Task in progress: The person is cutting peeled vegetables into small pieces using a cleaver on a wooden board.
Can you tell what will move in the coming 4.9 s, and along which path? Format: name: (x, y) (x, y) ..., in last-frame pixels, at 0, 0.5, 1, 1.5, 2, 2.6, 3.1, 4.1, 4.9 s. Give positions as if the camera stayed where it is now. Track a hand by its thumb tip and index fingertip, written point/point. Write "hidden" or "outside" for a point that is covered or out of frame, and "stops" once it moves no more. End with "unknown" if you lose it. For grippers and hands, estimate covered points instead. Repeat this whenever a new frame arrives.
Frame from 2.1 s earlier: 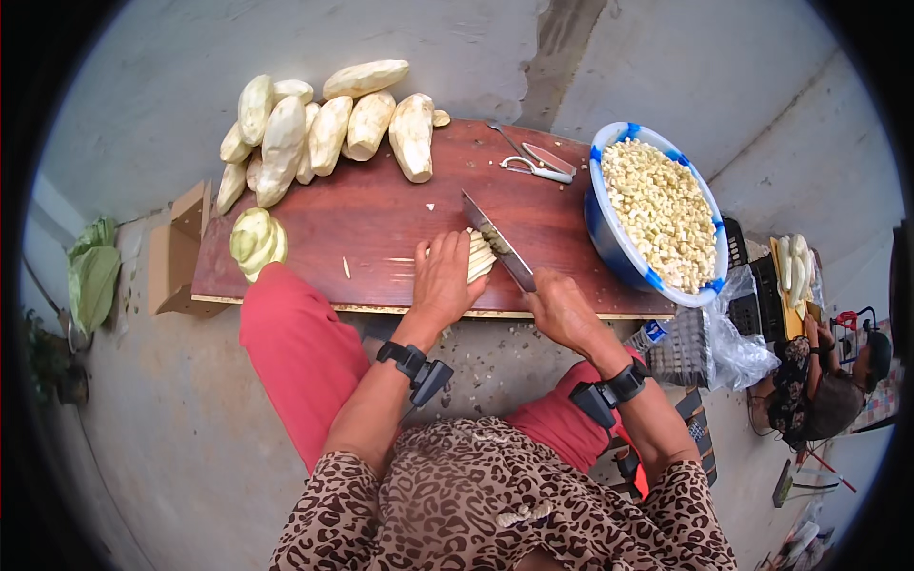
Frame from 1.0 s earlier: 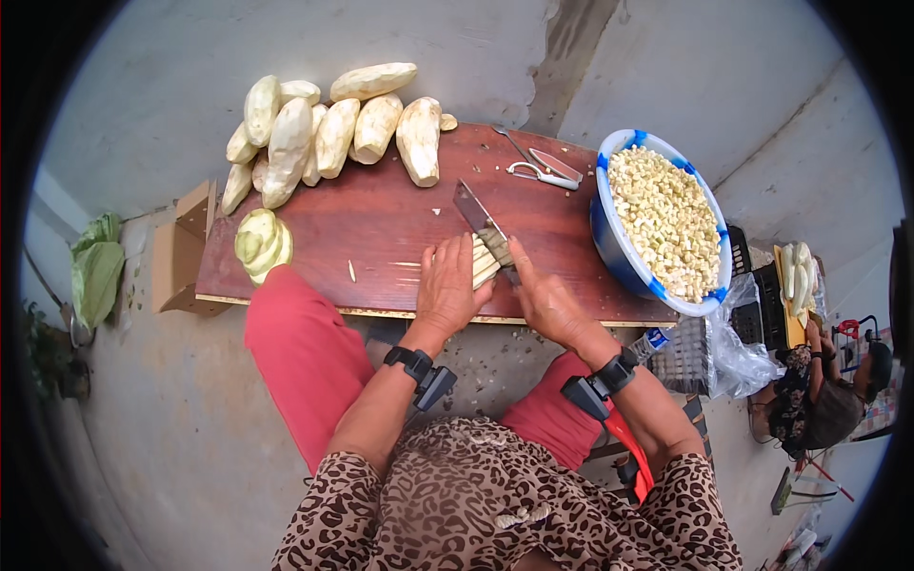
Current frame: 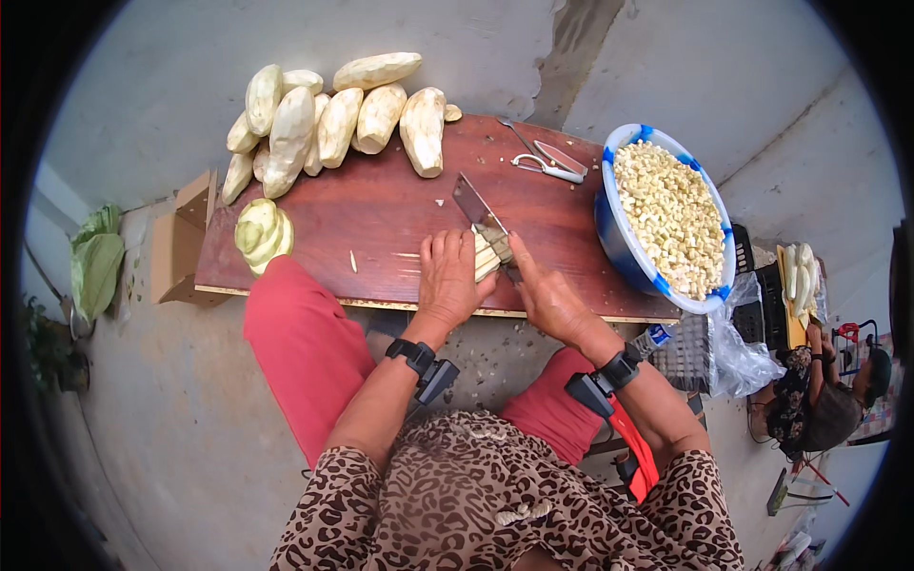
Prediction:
cleaver with green handle: (486, 226) (489, 235) (489, 227) (487, 234) (483, 238) (476, 232) (478, 232) (468, 243) (471, 235)
bundle of pale vegetable strips: (478, 256) (478, 258) (478, 257) (476, 259) (474, 262) (475, 260) (467, 262) (463, 265) (458, 263)
left hand: (490, 274)/(472, 233) (490, 276)/(468, 230) (494, 281)/(466, 227) (490, 280)/(460, 233) (486, 281)/(458, 233) (488, 283)/(462, 234) (482, 286)/(445, 233) (479, 288)/(441, 236) (480, 290)/(437, 236)
right hand: (528, 286)/(518, 234) (537, 291)/(520, 237) (524, 285)/(520, 229) (534, 293)/(520, 241) (536, 297)/(519, 241) (525, 299)/(509, 245) (531, 297)/(518, 239) (523, 306)/(505, 249) (517, 299)/(508, 241)

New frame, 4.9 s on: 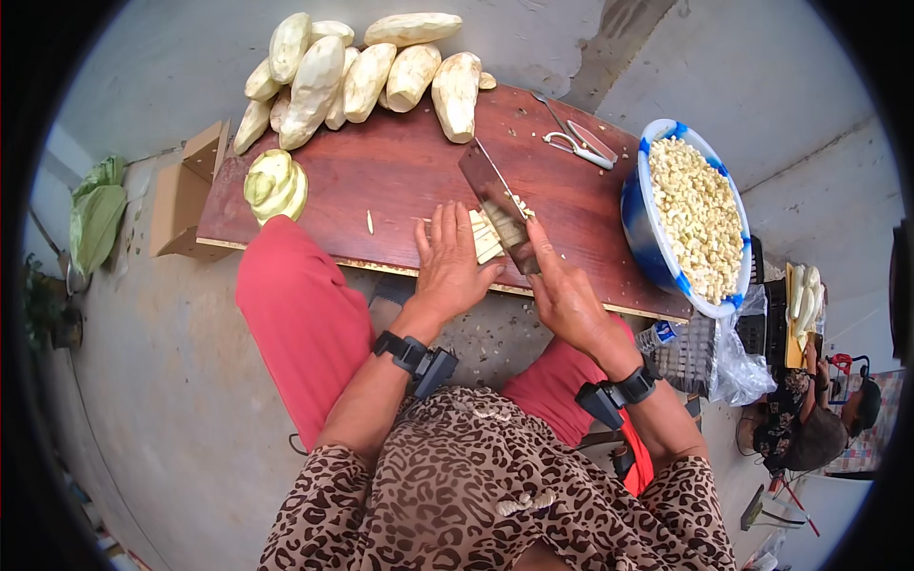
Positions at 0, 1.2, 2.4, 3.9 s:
cleaver with green handle: (498, 207) (481, 214) (503, 193) (731, 222)
small heap of diced vegetable: (523, 208) (523, 208) (474, 228) (490, 224)
left hand: (497, 266)/(459, 205) (485, 270)/(451, 214) (473, 268)/(438, 218) (686, 158)/(693, 170)
right hand: (538, 279)/(537, 218) (529, 287)/(522, 226) (527, 264)/(543, 199) (726, 247)/(735, 228)

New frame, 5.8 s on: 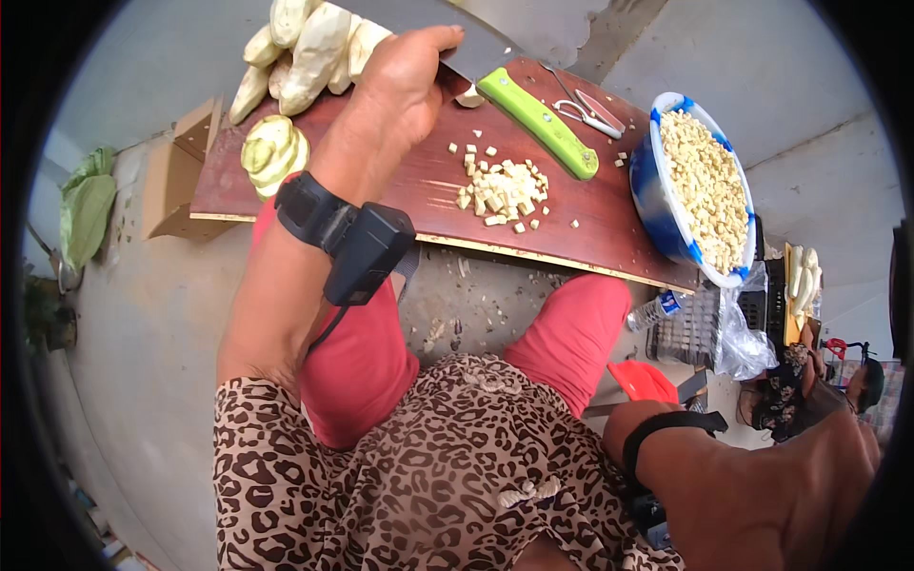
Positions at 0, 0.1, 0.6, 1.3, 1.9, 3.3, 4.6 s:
cleaver with green handle: (460, 51) (470, 52) (475, 51) (469, 46) (473, 44) (602, 250) (512, 188)
small heap of diced vegetable: (504, 190) (504, 190) (504, 190) (504, 190) (504, 190) (504, 190) (514, 164)
left hand: (455, 26)/(462, 30) (461, 30)/(470, 33) (476, 37)/(485, 43) (482, 48)/(489, 43) (484, 46)/(491, 45) (507, 245)/(508, 172) (519, 177)/(505, 150)

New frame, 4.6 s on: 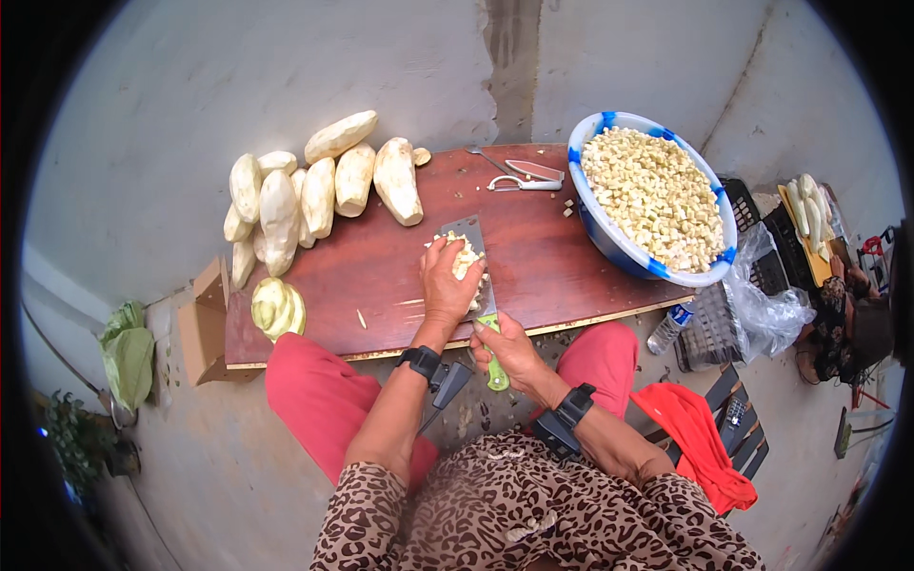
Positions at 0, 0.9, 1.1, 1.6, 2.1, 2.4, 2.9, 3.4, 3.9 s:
cleaver with green handle: (473, 280) (686, 189) (687, 195) (707, 204) (705, 215) (714, 218) (567, 255) (524, 277) (520, 291)
small heap of diced vegetable: (461, 261) (653, 174) hidden hidden hidden hidden hidden hidden hidden
left hand: (479, 266)/(460, 245) (656, 173)/(646, 153) (697, 193)/(691, 152) (704, 219)/(708, 184) (701, 196)/(700, 158) (636, 195)/(632, 185) (445, 244)/(442, 228) (443, 262)/(443, 259) (455, 249)/(455, 241)
right hand: (474, 324)/(476, 324) (669, 244)/(683, 223) (672, 256)/(685, 235) (686, 258)/(690, 243) (693, 273)/(693, 261) (700, 280)/(704, 264) (584, 326)/(583, 309) (539, 329)/(540, 320) (533, 344)/(535, 333)

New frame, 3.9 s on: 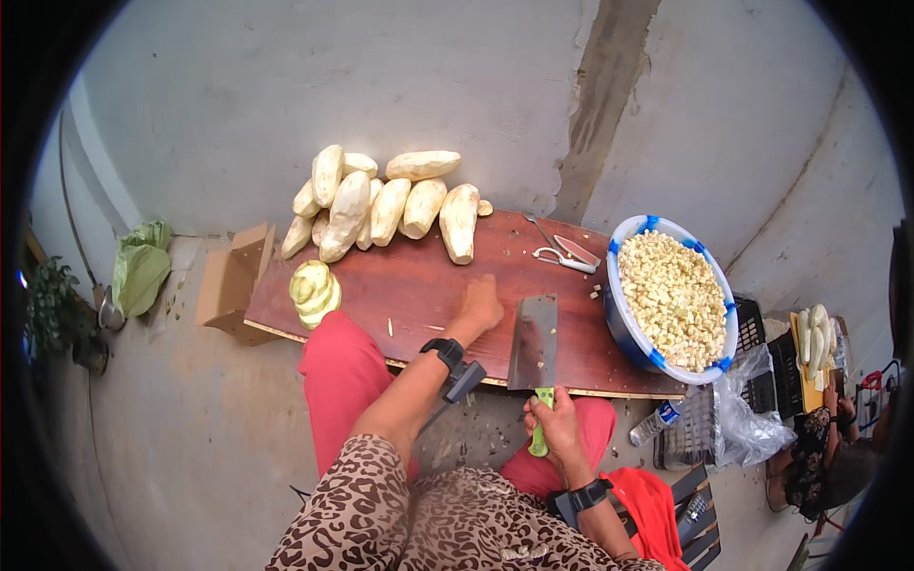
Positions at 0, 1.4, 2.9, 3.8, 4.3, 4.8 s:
small stack of round vegetable slices: (311, 284) (317, 279) (492, 315) (494, 325) (496, 325) (494, 334)
left hand: (488, 298)/(489, 291) (321, 292)/(305, 278) (502, 333)/(480, 307) (499, 336)/(486, 314) (493, 337)/(492, 315) (492, 343)/(490, 321)
right hand: (531, 399)/(535, 390) (540, 402)/(545, 395) (544, 393)/(549, 389) stops

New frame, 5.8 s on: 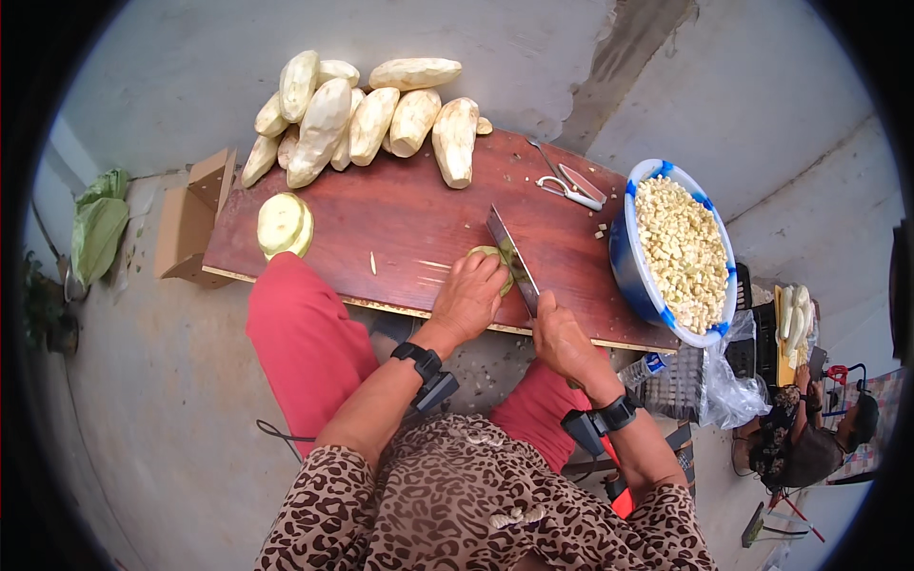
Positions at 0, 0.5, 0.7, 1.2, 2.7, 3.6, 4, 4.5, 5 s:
cleaver with green handle: (513, 263) (511, 257) (512, 264) (512, 261) (497, 259) (490, 256) (494, 271) (491, 258) (484, 265)
left hand: (497, 293)/(507, 271) (495, 290)/(502, 267) (494, 291)/(502, 268) (494, 289)/(501, 265) (485, 291)/(493, 271) (483, 289)/(487, 269) (482, 290)/(483, 271) (477, 291)/(482, 271) (479, 293)/(481, 278)
right hand: (540, 322)/(544, 315) (545, 324)/(545, 265) (546, 327)/(539, 268) (538, 327)/(541, 266) (527, 325)/(525, 267) (523, 326)/(520, 267) (531, 337)/(522, 278) (522, 326)/(518, 268) (517, 334)/(507, 277)

